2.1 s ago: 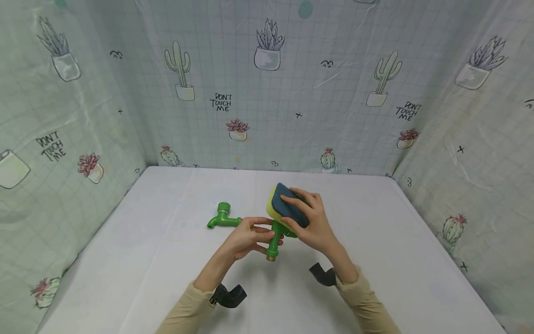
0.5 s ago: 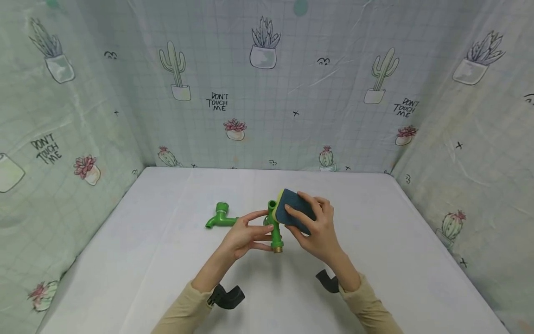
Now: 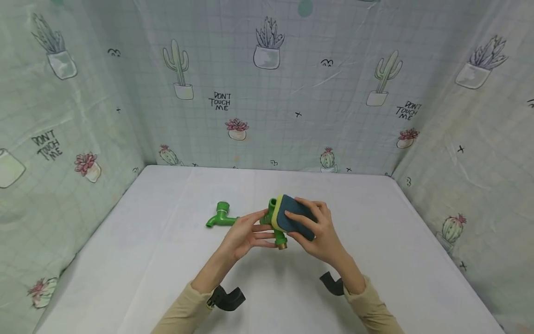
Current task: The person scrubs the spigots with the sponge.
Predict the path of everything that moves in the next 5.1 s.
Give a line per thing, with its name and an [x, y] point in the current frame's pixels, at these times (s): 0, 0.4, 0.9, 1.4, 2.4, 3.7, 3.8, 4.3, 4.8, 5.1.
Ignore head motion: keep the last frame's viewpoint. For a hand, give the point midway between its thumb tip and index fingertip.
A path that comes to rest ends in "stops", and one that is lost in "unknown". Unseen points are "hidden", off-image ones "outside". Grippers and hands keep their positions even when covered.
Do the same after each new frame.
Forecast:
blue and yellow sponge: [292, 216] [291, 215] [291, 217] [295, 227] [298, 211] [293, 216] [295, 215] [298, 217] [300, 214] [300, 211]
green spigot: [272, 221] [270, 218] [269, 215] [270, 213] [275, 231] [270, 225] [272, 227] [275, 232] [272, 230] [270, 220]
left hand: [266, 211] [265, 211] [262, 210] [262, 211] [273, 228] [268, 223] [271, 225] [272, 230] [269, 228] [266, 219]
right hand: [285, 225] [283, 222] [283, 224] [285, 235] [291, 215] [287, 217] [289, 216] [292, 216] [298, 210] [300, 209]

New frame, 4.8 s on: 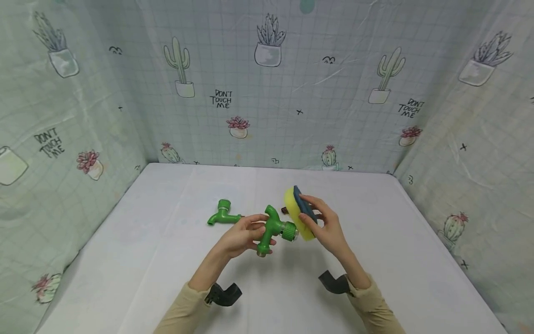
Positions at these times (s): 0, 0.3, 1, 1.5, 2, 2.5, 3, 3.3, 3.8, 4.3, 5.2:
blue and yellow sponge: [301, 212] [300, 210] [293, 214] [297, 220] [304, 222] [306, 222] [306, 223] [311, 223] [316, 222] [328, 226] [357, 234]
green spigot: [273, 228] [271, 218] [270, 227] [248, 216] [228, 236] [224, 240] [222, 245] [222, 240] stops
left hand: [270, 226] [266, 217] [266, 224] [248, 213] [220, 234] [214, 235] [207, 245] [206, 243] [204, 238] [214, 218] [301, 212]
right hand: [299, 208] [300, 208] [289, 218] [291, 224] [299, 225] [301, 225] [302, 226] [306, 225] [312, 224] [322, 227] [352, 235]

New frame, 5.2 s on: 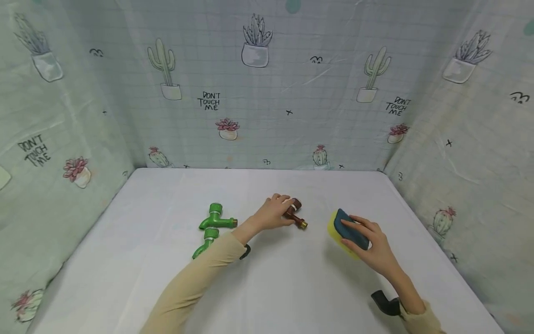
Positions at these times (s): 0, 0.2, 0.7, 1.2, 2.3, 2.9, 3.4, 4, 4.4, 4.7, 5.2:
blue and yellow sponge: [348, 233] [351, 234] [351, 233] [347, 233] [311, 224] [305, 225] [296, 219] [293, 232] [296, 238] [299, 221] [302, 212]
brown spigot: [292, 214] [292, 214] [298, 221] [296, 223] [284, 220] [283, 240] [285, 244] [272, 236] [272, 228] [277, 237] [273, 234]
left hand: [292, 212] [298, 213] [305, 214] [301, 216] [279, 205] [277, 213] [272, 220] [265, 219] [261, 219] [263, 226] [263, 227]
right hand: [343, 234] [345, 235] [345, 234] [342, 233] [307, 229] [297, 233] [288, 227] [284, 242] [287, 247] [290, 227] [295, 220]

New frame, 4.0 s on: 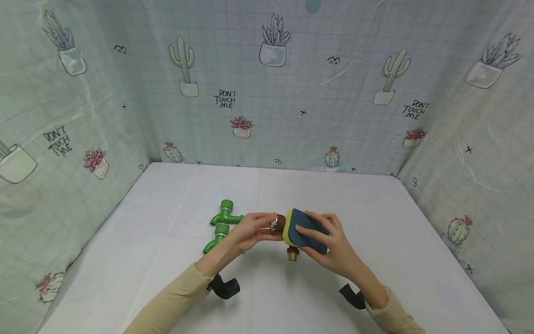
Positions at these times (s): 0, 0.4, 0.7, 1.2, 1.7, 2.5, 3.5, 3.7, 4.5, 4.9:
blue and yellow sponge: [305, 231] [309, 237] [312, 220] [315, 212] [310, 225] [314, 208] [298, 227] [301, 222] [306, 221] [304, 226]
brown spigot: [285, 233] [286, 226] [291, 235] [287, 231] [281, 233] [285, 222] [276, 218] [279, 227] [285, 233] [281, 229]
right hand: [297, 240] [299, 246] [303, 226] [308, 220] [299, 235] [303, 214] [288, 237] [291, 230] [298, 231] [297, 236]

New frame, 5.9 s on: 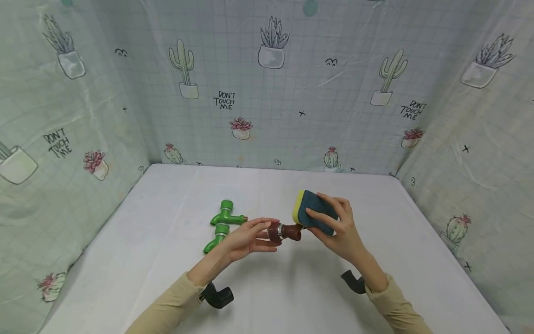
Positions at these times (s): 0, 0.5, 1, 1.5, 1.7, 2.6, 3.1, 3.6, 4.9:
blue and yellow sponge: [315, 212] [315, 214] [312, 222] [313, 214] [312, 215] [307, 209] [312, 214] [309, 220] [317, 224]
brown spigot: [288, 232] [290, 233] [286, 231] [287, 233] [287, 233] [289, 229] [289, 228] [286, 231] [279, 221]
left hand: [274, 224] [276, 230] [273, 229] [272, 223] [274, 225] [280, 225] [272, 220] [273, 215] [270, 211]
right hand: [307, 221] [307, 223] [304, 231] [302, 222] [300, 224] [298, 215] [304, 220] [299, 226] [308, 232]

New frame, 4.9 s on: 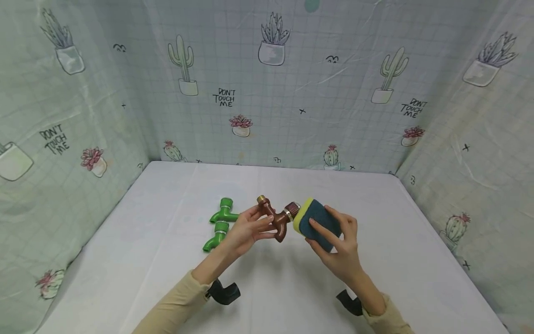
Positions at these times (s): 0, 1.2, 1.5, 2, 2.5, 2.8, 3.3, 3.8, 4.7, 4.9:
blue and yellow sponge: [317, 224] [308, 211] [309, 215] [315, 218] [318, 220] [316, 222] [315, 219] [316, 219] [314, 209] [317, 208]
brown spigot: [279, 220] [278, 223] [277, 223] [282, 224] [284, 227] [286, 233] [283, 223] [283, 223] [283, 233] [287, 233]
left hand: [270, 210] [271, 213] [269, 213] [273, 215] [274, 217] [282, 228] [285, 223] [285, 216] [283, 230] [285, 227]
right hand: [308, 232] [296, 219] [299, 226] [304, 230] [307, 234] [305, 236] [304, 233] [304, 230] [303, 215] [307, 215]

